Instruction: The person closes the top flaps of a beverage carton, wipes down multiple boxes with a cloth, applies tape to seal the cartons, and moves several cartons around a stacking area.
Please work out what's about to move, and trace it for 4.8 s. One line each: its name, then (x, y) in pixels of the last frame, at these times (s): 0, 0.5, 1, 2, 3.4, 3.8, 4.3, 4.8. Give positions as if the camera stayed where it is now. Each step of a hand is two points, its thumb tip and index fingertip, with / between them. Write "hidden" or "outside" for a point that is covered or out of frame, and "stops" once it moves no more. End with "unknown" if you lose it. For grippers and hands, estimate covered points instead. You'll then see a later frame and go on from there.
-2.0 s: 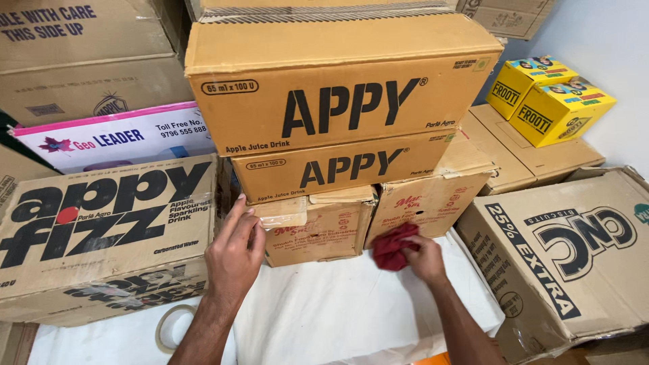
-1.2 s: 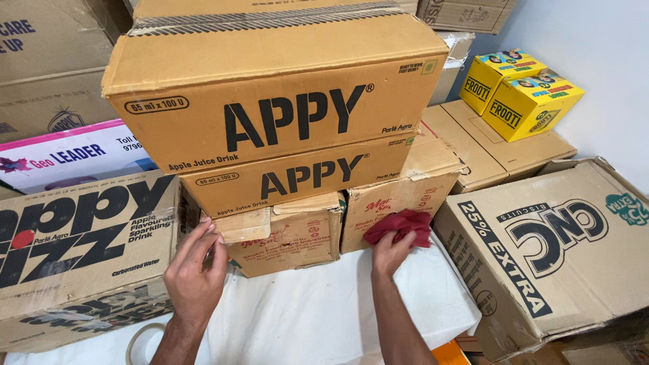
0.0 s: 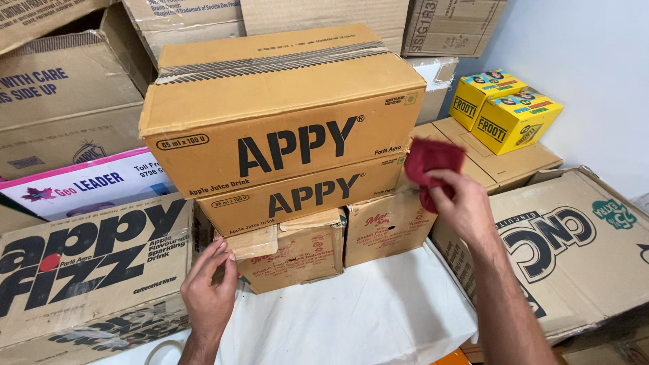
dark red cloth: (432, 164) (233, 191) (350, 43) (332, 42) (274, 186) (408, 157) (321, 159) (278, 240)
left hand: (232, 258)/(231, 251) (231, 258)/(231, 250) (230, 260)/(228, 247) (227, 259)/(228, 249) (227, 260)/(229, 252) (229, 267)/(231, 259) (227, 264)/(229, 258) (221, 272)/(223, 263)
right hand: (434, 190)/(426, 175) (232, 235)/(228, 201) (328, 51)/(355, 76) (313, 47)/(339, 53) (248, 216)/(255, 218) (381, 166)/(387, 161) (307, 177)/(313, 180) (262, 250)/(278, 241)

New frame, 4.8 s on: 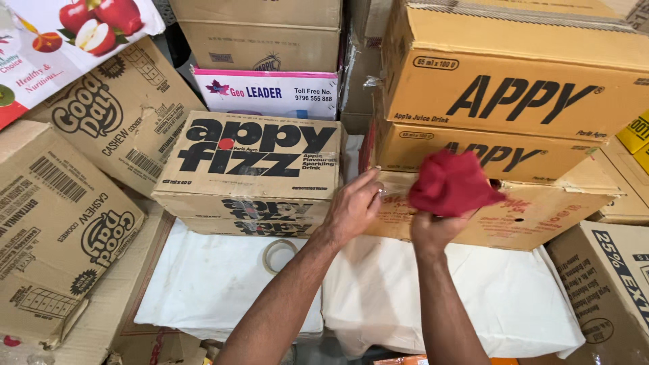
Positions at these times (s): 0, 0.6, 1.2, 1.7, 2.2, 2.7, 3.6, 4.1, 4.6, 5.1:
dark red cloth: (452, 184) (300, 153) (319, 145) (301, 139) (260, 121) (286, 165) (324, 203) (322, 264) (309, 292) (329, 278)
roll of clear tape: (281, 258) (281, 258) (281, 258) (281, 258) (281, 258) (281, 258) (281, 258) (285, 258) (286, 262) (306, 267)
left hand: (379, 196)/(382, 189) (287, 183)/(286, 177) (273, 179)/(275, 164) (270, 176)/(274, 162) (218, 161)/(218, 151) (194, 180)/(196, 164) (196, 183)/(197, 176) (287, 277)/(285, 263) (291, 280)/(281, 276) (297, 270)/(297, 276)
right hand: (429, 189)/(455, 184) (292, 174)/(296, 167) (305, 170)/(315, 156) (284, 164)/(297, 162) (242, 146)/(256, 139) (286, 190)/(287, 176) (321, 227)/(316, 226) (329, 268)/(321, 272) (298, 306)/(307, 291) (329, 289)/(336, 267)

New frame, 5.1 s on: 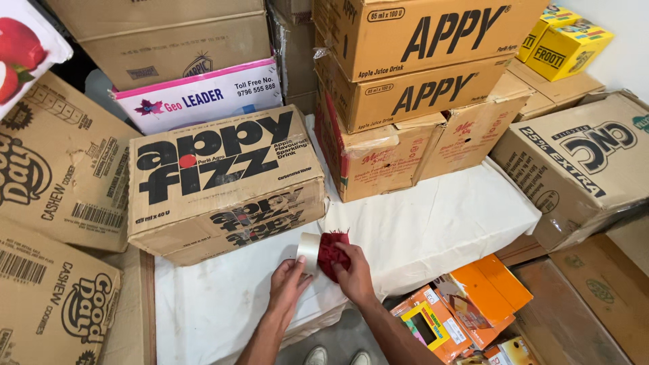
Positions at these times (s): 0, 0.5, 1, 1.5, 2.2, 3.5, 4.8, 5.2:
dark red cloth: (334, 253) (351, 275) outside outside hidden hidden hidden hidden
roll of clear tape: (308, 253) (335, 265) (428, 335) outside hidden hidden hidden hidden
left hand: (303, 259)/(305, 264) (329, 273)/(332, 250) (419, 342)/(421, 304) outside unknown
right hand: (337, 263)/(336, 242) (348, 276)/(343, 260) (461, 360)/(465, 340) outside unknown

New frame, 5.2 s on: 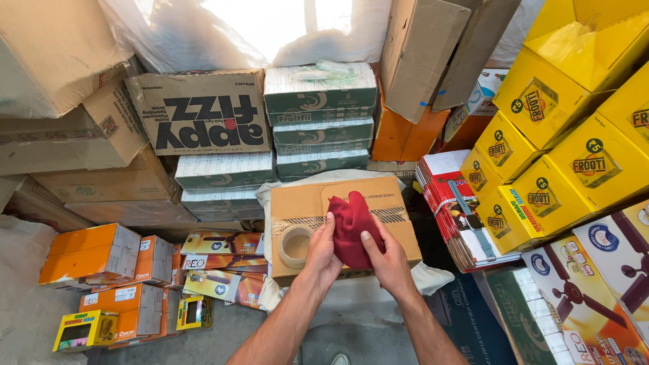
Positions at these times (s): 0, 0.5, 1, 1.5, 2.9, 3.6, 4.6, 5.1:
dark red cloth: (353, 229) (359, 221) (369, 230) (371, 225) (340, 251) hidden hidden hidden
left hand: (333, 213)/(346, 216) (331, 210)/(338, 219) (354, 237)/(362, 234) (363, 261)/(362, 230) (122, 307)/(120, 292) outside outside outside
right hand: (360, 234)/(369, 212) (366, 244)/(365, 212) (383, 258)/(356, 233) (365, 253)/(363, 226) (220, 258)/(215, 252) outside outside outside

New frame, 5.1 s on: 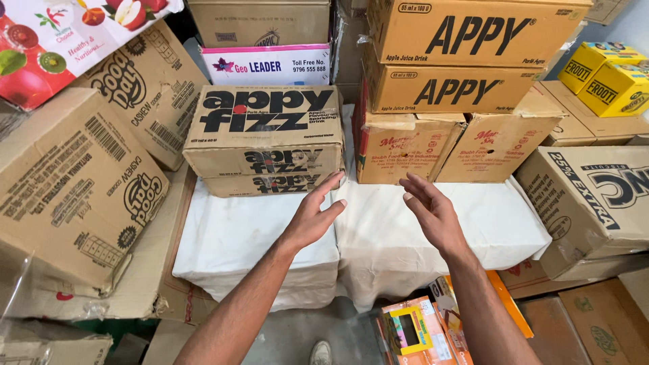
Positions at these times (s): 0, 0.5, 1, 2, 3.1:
left hand: (343, 204)/(344, 173) (331, 192)/(338, 166) (341, 194)/(345, 167) (354, 147)/(363, 111) (355, 155)/(363, 122)
right hand: (404, 198)/(408, 174) (406, 188)/(413, 164) (416, 194)/(421, 170) (422, 140)/(426, 108) (422, 151)/(427, 122)

